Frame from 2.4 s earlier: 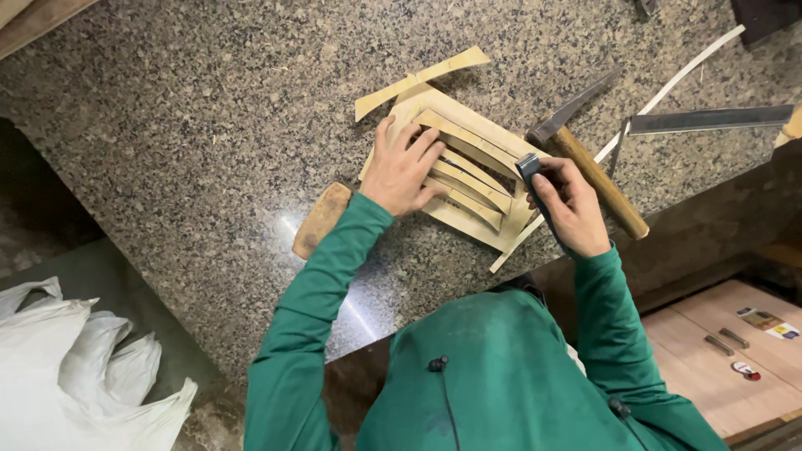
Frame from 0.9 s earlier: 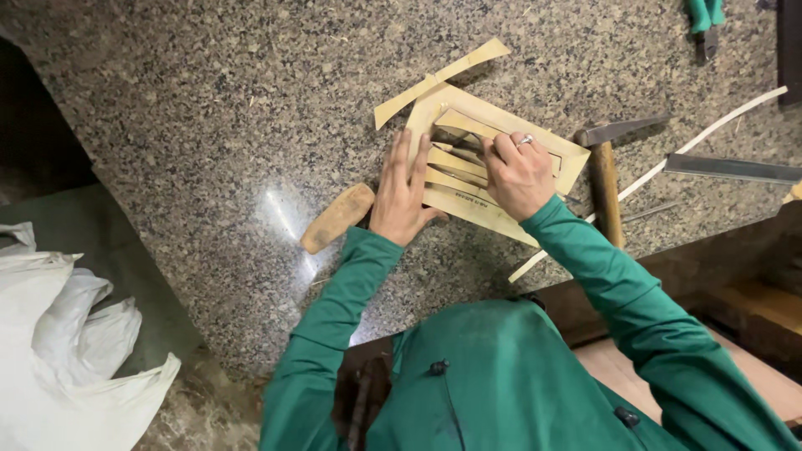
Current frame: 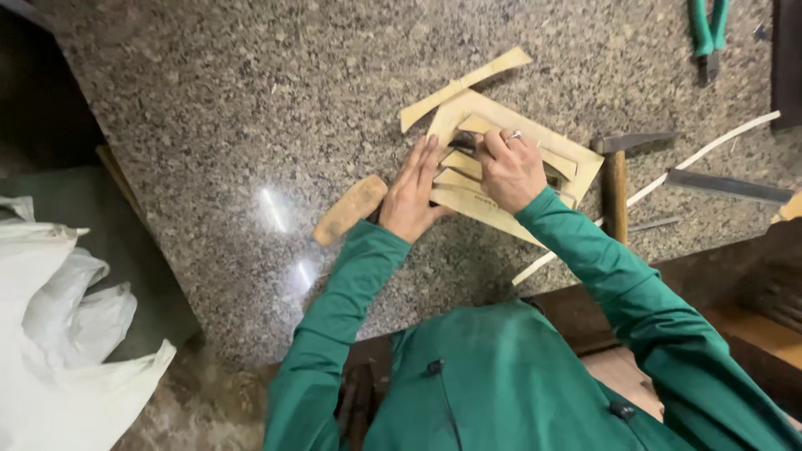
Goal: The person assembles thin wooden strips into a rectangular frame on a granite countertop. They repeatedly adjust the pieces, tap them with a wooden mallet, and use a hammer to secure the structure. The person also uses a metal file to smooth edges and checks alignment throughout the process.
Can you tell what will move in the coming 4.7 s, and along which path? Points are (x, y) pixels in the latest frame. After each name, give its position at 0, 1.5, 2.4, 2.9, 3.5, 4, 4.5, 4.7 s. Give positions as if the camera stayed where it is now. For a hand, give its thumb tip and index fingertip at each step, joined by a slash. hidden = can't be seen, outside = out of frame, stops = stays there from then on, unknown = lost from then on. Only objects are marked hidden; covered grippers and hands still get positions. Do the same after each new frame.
rectangular plywood frame with curved slats: (504, 168) (504, 188) (499, 210) (467, 187) (457, 187) (455, 205) stops
bent dark steel blade: (482, 148) (482, 162) (511, 205) (486, 192) (470, 199) (460, 205) (469, 203) (470, 226)
wooden block mallet: (350, 209) (350, 209) (350, 209) (350, 209) (350, 209) (350, 209) (344, 224) (434, 99)
left hand: (453, 214)/(439, 144) (456, 161)/(454, 133) (454, 168)/(436, 142) (449, 163)/(446, 137) (470, 201)/(461, 190) (463, 204)/(461, 200) (475, 227)/(468, 218) (479, 242)/(474, 222)
right hand: (487, 165)/(481, 145) (480, 179)/(474, 164) (539, 186)/(554, 164) (530, 232)/(535, 202) (610, 220)/(626, 177) (526, 222)/(525, 197) (371, 218)/(348, 204) (461, 135)/(458, 108)

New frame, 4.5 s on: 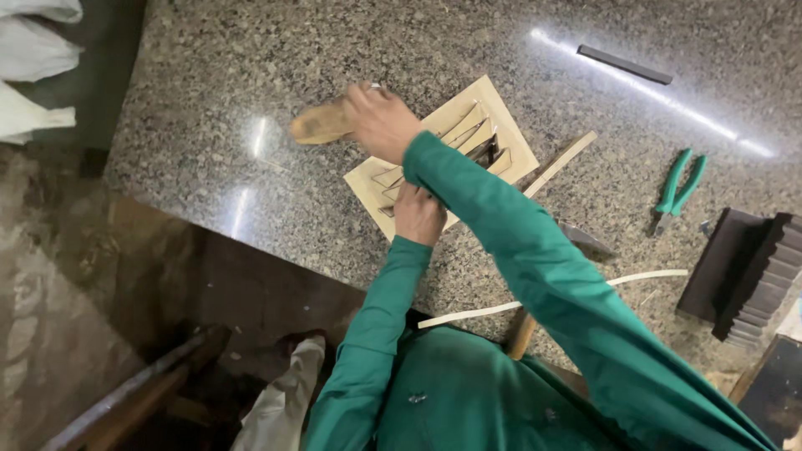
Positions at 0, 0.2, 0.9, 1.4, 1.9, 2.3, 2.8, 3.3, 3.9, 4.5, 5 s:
rectangular plywood frame with curved slats: (442, 163) (442, 163) (442, 163) (458, 153) (454, 152) (424, 144) (422, 147) (427, 165) stops
bent dark steel blade: (451, 168) (443, 179) (441, 168) (428, 157) (414, 176) (415, 173) (408, 150) (431, 177) stops
wooden block mallet: (331, 121) (477, 71) (559, 122) stops
left hand: (439, 197)/(439, 184) (439, 202)/(447, 180) (442, 178)/(451, 161) (421, 170)/(433, 152) (408, 187)/(422, 165) (416, 186)/(428, 166) (413, 168)/(423, 152) (431, 190)/(437, 170) (438, 188)/(442, 173) stops
right hand: (359, 130)/(350, 101) (483, 104)/(493, 86) (530, 139)/(532, 120) (514, 136)/(499, 99) (506, 137)/(476, 103) (488, 135)/(482, 108) (488, 154)/(472, 116) (492, 153)/(465, 120) (495, 163)/(471, 132) stops

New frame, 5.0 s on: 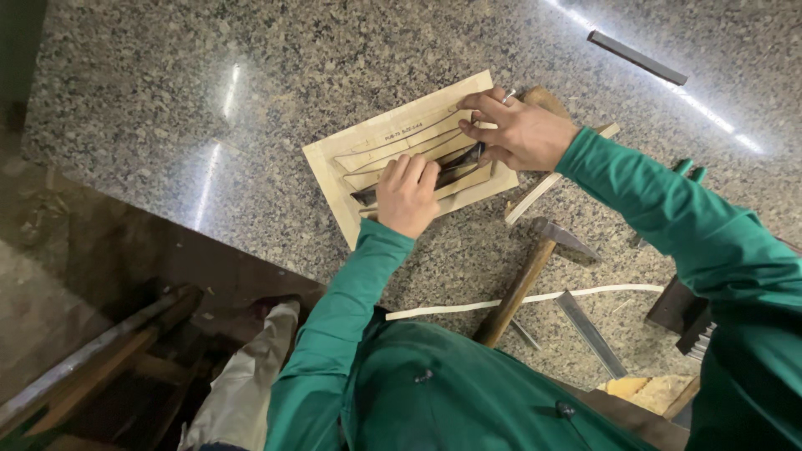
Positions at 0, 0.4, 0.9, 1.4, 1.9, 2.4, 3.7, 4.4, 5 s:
rectangular plywood frame with curved slats: (411, 160) (410, 161) (407, 159) (406, 159) (404, 156) (401, 158) (402, 159) (450, 127) (442, 118)
bent dark steel blade: (419, 177) (416, 179) (416, 177) (414, 178) (413, 181) (413, 180) (448, 138) stops
wooden block mallet: (548, 110) (548, 110) (546, 120) (559, 156) (504, 169) (500, 150) (514, 223) (388, 263) (372, 262)
left hand: (430, 183)/(432, 170) (431, 184)/(433, 170) (425, 179)/(429, 168) (422, 176)/(425, 164) (419, 178)/(420, 168) (428, 185)/(426, 165) (317, 191)/(310, 149) (358, 178)/(369, 143) (357, 178)/(367, 146)
right hand: (491, 157)/(465, 127) (491, 159)/(468, 131) (524, 143)/(537, 87) (547, 185)/(576, 131) (496, 195)/(515, 151) (487, 181)/(510, 133) (508, 238)/(528, 195) (408, 262)/(406, 233) (389, 272)/(404, 244)

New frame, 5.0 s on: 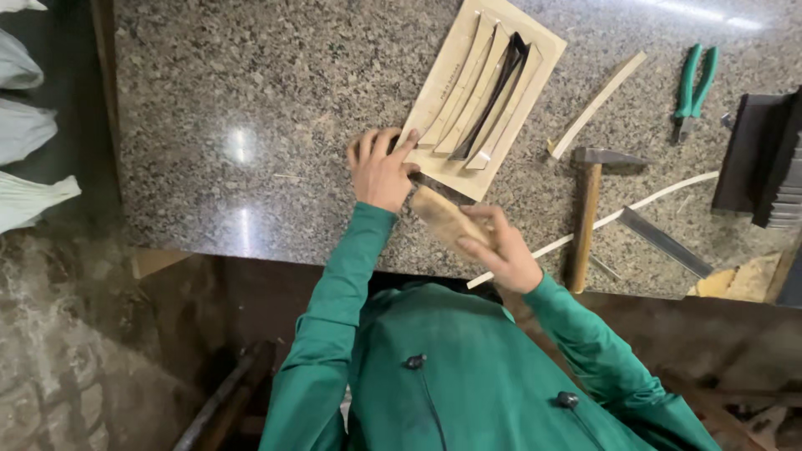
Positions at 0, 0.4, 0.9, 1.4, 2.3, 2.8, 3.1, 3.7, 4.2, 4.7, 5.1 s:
rectangular plywood frame with curved slats: (479, 93) (472, 84) (469, 92) (458, 94) (463, 116) (453, 119) (450, 116) (437, 119) stops
bent dark steel blade: (491, 100) (491, 100) (491, 100) (491, 100) (491, 100) (485, 99) (484, 97) (469, 101) (461, 95) (456, 93) (454, 94)
wooden block mallet: (451, 223) (442, 227) (530, 168) (552, 135) (549, 115) stops
wooden-handled steel hammer: (586, 218) (586, 218) (586, 218) (586, 218) (592, 215) (584, 198) stops
left hand: (416, 168)/(418, 137) (412, 164)/(413, 136) (407, 162)/(407, 132) (424, 185)/(415, 157) (432, 91)/(433, 54) (438, 94)/(448, 72) (443, 98)/(447, 72) (434, 99)/(432, 81) (432, 92)/(433, 81) stops
right hand: (466, 236)/(472, 210) (466, 245)/(464, 223) (516, 194)/(543, 169) (560, 137)/(564, 130) (579, 223)/(601, 213) (538, 200)/(551, 191) (488, 161)/(510, 149) (476, 151)/(501, 135) (482, 156)/(495, 143) (476, 159)/(493, 137) (476, 157)/(494, 134)

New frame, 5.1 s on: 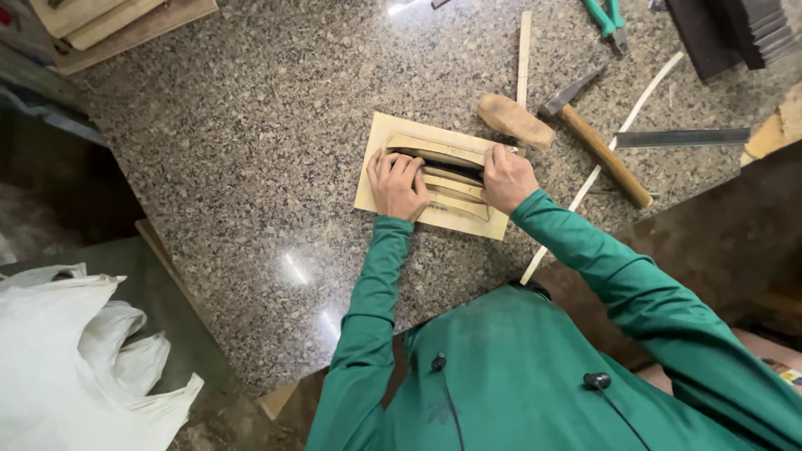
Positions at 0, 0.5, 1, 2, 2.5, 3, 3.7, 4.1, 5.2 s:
rectangular plywood frame with curved slats: (437, 175) (438, 183) (441, 191) (452, 204) (452, 205) (469, 197) (479, 183) (481, 177) (474, 173)
bent dark steel blade: (440, 167) (446, 176) (448, 183) (463, 200) (463, 200) (463, 200) (463, 200) (463, 200) hidden
curved wooden strip with flared ends: (524, 63) (524, 63) (548, 63) (561, 172) (525, 186) (532, 165) (498, 198) (502, 178) (473, 170)
left hand: (421, 172)/(420, 164) (421, 176)/(419, 169) (423, 179)/(417, 178) (449, 211)/(448, 223) (432, 175)/(398, 157) (431, 181)/(402, 175) (473, 205)/(460, 178) (434, 199)/(421, 176) (420, 206)/(415, 176)
right hand: (490, 184)/(492, 159) (532, 136)/(540, 130) (545, 40)/(552, 27) (544, 169)/(544, 151) (535, 203)/(515, 196) (526, 165)/(522, 142) (472, 168)/(476, 186) (476, 197)/(474, 177) (464, 187)/(442, 162)

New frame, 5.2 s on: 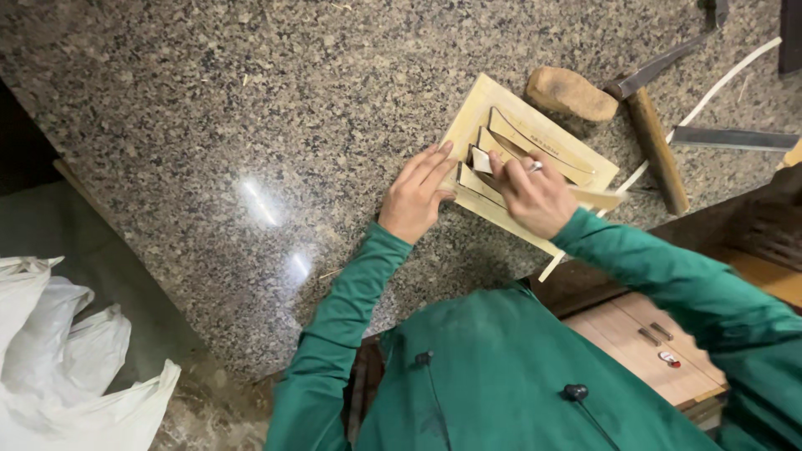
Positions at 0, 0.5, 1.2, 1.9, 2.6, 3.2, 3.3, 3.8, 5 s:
rectangular plywood frame with curved slats: (521, 164) (526, 160) (528, 155) (525, 164) (526, 169) (516, 166) (520, 162) (515, 181) (516, 177)
curved wooden strip with flared ends: (545, 184) (533, 182) (538, 189) (538, 200) (548, 203) (546, 212) (552, 211) (552, 225) (552, 225)
wooden block mallet: (571, 95) (571, 95) (571, 95) (571, 95) (571, 95) (555, 86) (557, 73) (543, 191) (594, 223)
left hand: (449, 196)/(453, 160) (452, 190)/(460, 156) (483, 149)/(466, 137) (473, 148)/(467, 136) (474, 152)/(464, 139) (468, 151)/(460, 135) (466, 149)/(459, 132) (464, 171)/(448, 160) (491, 204)/(490, 191)
right hand: (511, 185)/(493, 150) (497, 188)/(492, 148) (498, 186)/(498, 153) (494, 190)/(494, 157) (492, 191)/(492, 162) (582, 133)/(606, 88) (590, 113)/(605, 69) (571, 241)/(596, 202) (599, 271)/(647, 257)

